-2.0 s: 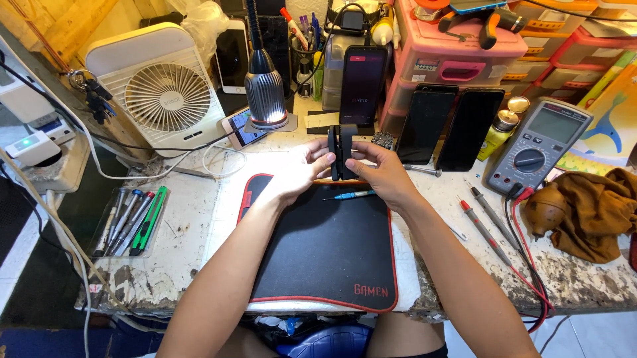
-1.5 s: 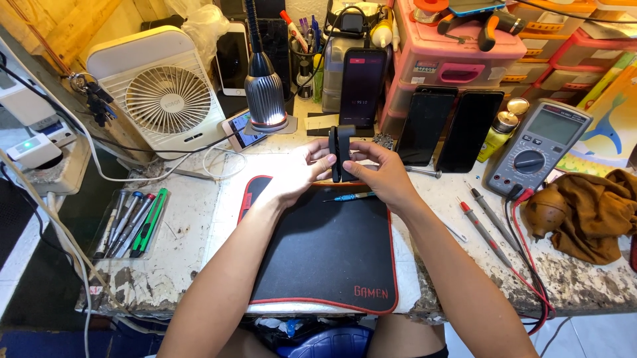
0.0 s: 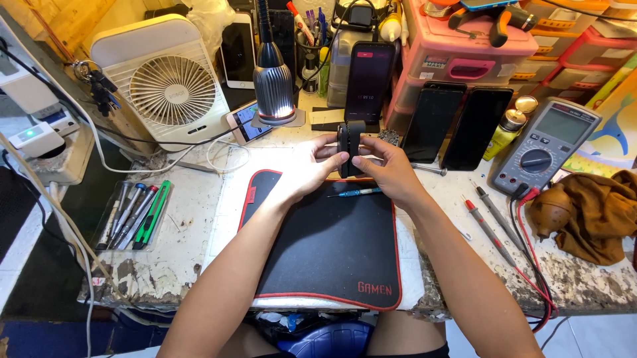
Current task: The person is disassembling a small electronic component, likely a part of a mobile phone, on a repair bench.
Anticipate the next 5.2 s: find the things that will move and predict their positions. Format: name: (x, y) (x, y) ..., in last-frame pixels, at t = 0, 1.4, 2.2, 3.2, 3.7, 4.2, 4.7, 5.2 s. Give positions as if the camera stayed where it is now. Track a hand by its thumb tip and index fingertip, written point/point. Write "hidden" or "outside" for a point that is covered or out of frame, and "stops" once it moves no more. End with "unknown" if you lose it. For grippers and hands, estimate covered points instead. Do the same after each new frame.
small black plastic electronic device: (350, 149) (349, 156) (343, 149) (341, 148) (354, 170) (348, 175) (337, 145) (339, 152)
left hand: (350, 152)/(342, 134) (355, 159)/(355, 149) (364, 153)/(361, 152) (343, 147)/(353, 133) (352, 182)/(371, 147) (345, 163)/(374, 151) (347, 136)/(347, 138) (337, 145)/(356, 150)
right hand: (352, 157)/(354, 137) (350, 167)/(351, 151) (343, 165)/(353, 145) (354, 151)/(351, 141) (363, 170)/(358, 163) (355, 176)/(353, 179) (334, 168)/(332, 167) (332, 179)/(352, 182)

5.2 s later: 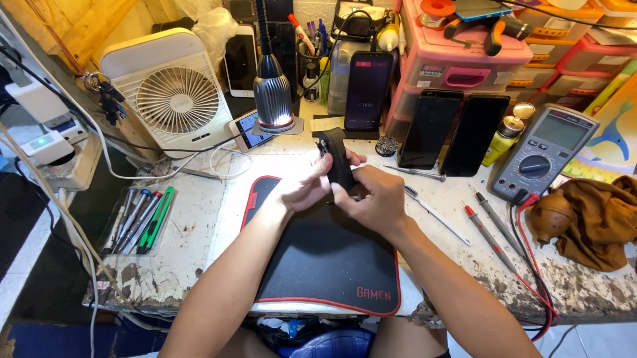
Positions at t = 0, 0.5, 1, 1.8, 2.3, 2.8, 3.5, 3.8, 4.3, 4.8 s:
small black plastic electronic device: (336, 158) (338, 156) (334, 152) (338, 154) (336, 152) (337, 154) (341, 155) (340, 160) (350, 158) (351, 160)
left hand: (335, 152)/(353, 156) (329, 145)/(354, 151) (328, 144)/(354, 141) (337, 148)/(358, 144) (346, 148)/(363, 146) (335, 144)/(357, 141) (343, 144)/(345, 143) (346, 153)/(345, 149) (355, 153)/(352, 144) (356, 156)/(362, 139)
right hand: (331, 185)/(350, 187) (331, 183)/(358, 185) (332, 178)/(342, 156) (337, 180)/(345, 145) (350, 171)/(347, 149) (327, 182)/(347, 148) (341, 168)/(348, 149) (337, 176)/(343, 151) (344, 166)/(351, 152) (354, 158)/(363, 154)

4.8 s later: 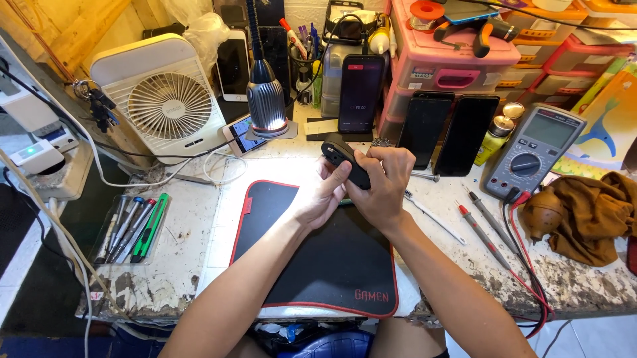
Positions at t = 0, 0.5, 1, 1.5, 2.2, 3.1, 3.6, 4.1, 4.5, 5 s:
small black plastic electronic device: (345, 164) (343, 169) (346, 164) (346, 163) (341, 166) (343, 175) (276, 146) (291, 150) (298, 152) (318, 159)
left hand: (349, 160)/(355, 143) (335, 168)/(351, 157) (353, 176)/(359, 157) (342, 175)/(345, 154) (350, 174)/(350, 162) (354, 179)/(356, 167) (284, 134)/(282, 128) (297, 142)/(290, 129) (310, 151)/(306, 142) (327, 156)/(324, 154)
right hand: (348, 161)/(356, 158) (334, 196)/(357, 152) (342, 178)/(355, 142) (346, 173)/(348, 145) (362, 152)/(353, 138) (352, 160)/(355, 143) (347, 178)/(341, 173) (338, 191)/(330, 188) (326, 196)/(322, 195) (336, 176)/(332, 171)

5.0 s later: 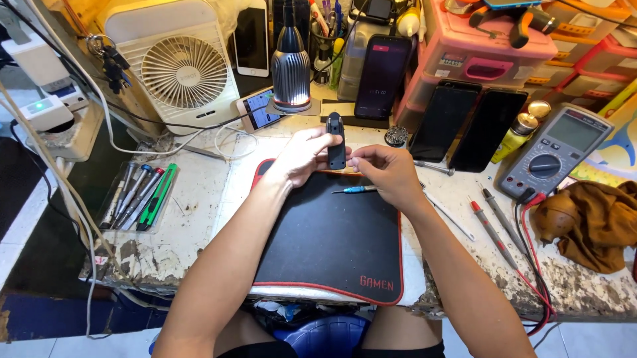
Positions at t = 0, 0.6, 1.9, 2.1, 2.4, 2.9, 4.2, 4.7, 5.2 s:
small black plastic electronic device: (335, 141) (336, 140) (315, 131) (317, 132) (317, 132) (321, 132) (326, 133) (325, 137) (324, 138)
left hand: (345, 138)/(342, 137) (347, 135)/(335, 139) (316, 117)/(308, 125) (316, 119)/(306, 132) (323, 119)/(312, 131) (325, 122)/(315, 131) (329, 119)/(321, 128) stops
right hand: (353, 160)/(350, 154) (353, 162)/(351, 154) (332, 146)/(332, 139) (329, 147)/(328, 140) (329, 147)/(329, 142) (331, 154)/(337, 139) (334, 151)/(337, 137) (334, 146)/(341, 140) (332, 145)/(340, 137)

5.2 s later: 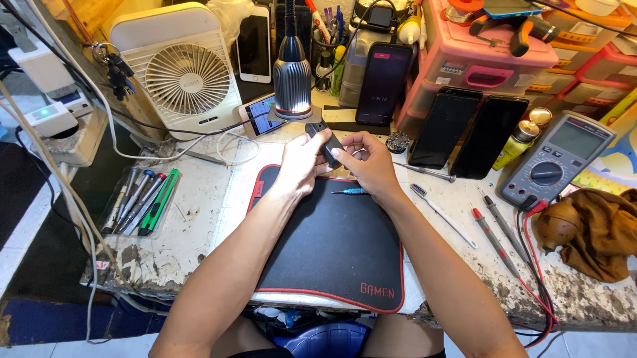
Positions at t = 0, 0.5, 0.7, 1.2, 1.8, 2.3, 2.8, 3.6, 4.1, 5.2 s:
blue precision screwdriver: (354, 191) (354, 191) (354, 191) (354, 191) (354, 191) (354, 191) (366, 167) (369, 137) (355, 146) (354, 149)
right hand: (335, 151)/(343, 142) (337, 150)/(344, 141) (335, 150)/(345, 141) (336, 150)/(343, 140) (334, 150)/(339, 143) (354, 148)/(356, 151) (369, 172)/(363, 156) (364, 140)/(383, 104) (354, 146)/(364, 117) (348, 149)/(358, 140)

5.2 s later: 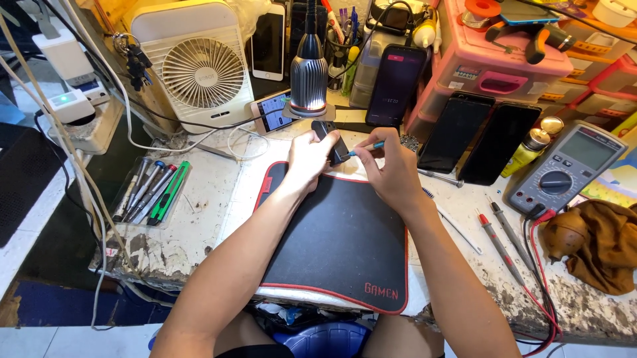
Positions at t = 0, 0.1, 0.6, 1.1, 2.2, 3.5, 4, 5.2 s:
blue precision screwdriver: (365, 149) (365, 149) (363, 150) (368, 146) (377, 144) (384, 143) (383, 147) (381, 148)
left hand: (338, 130)/(330, 145) (338, 130)/(329, 145) (335, 131)/(329, 144) (334, 131)/(328, 145) (353, 133)/(342, 148) (352, 138)/(342, 146) (357, 140)/(345, 149) (357, 141)/(345, 151)
right hand: (359, 149)/(370, 141) (357, 150)/(369, 142) (357, 154)/(362, 144) (352, 151)/(370, 140) (367, 147)/(381, 132) (372, 143)/(389, 134) (368, 148)/(382, 142) (368, 143)/(383, 136)

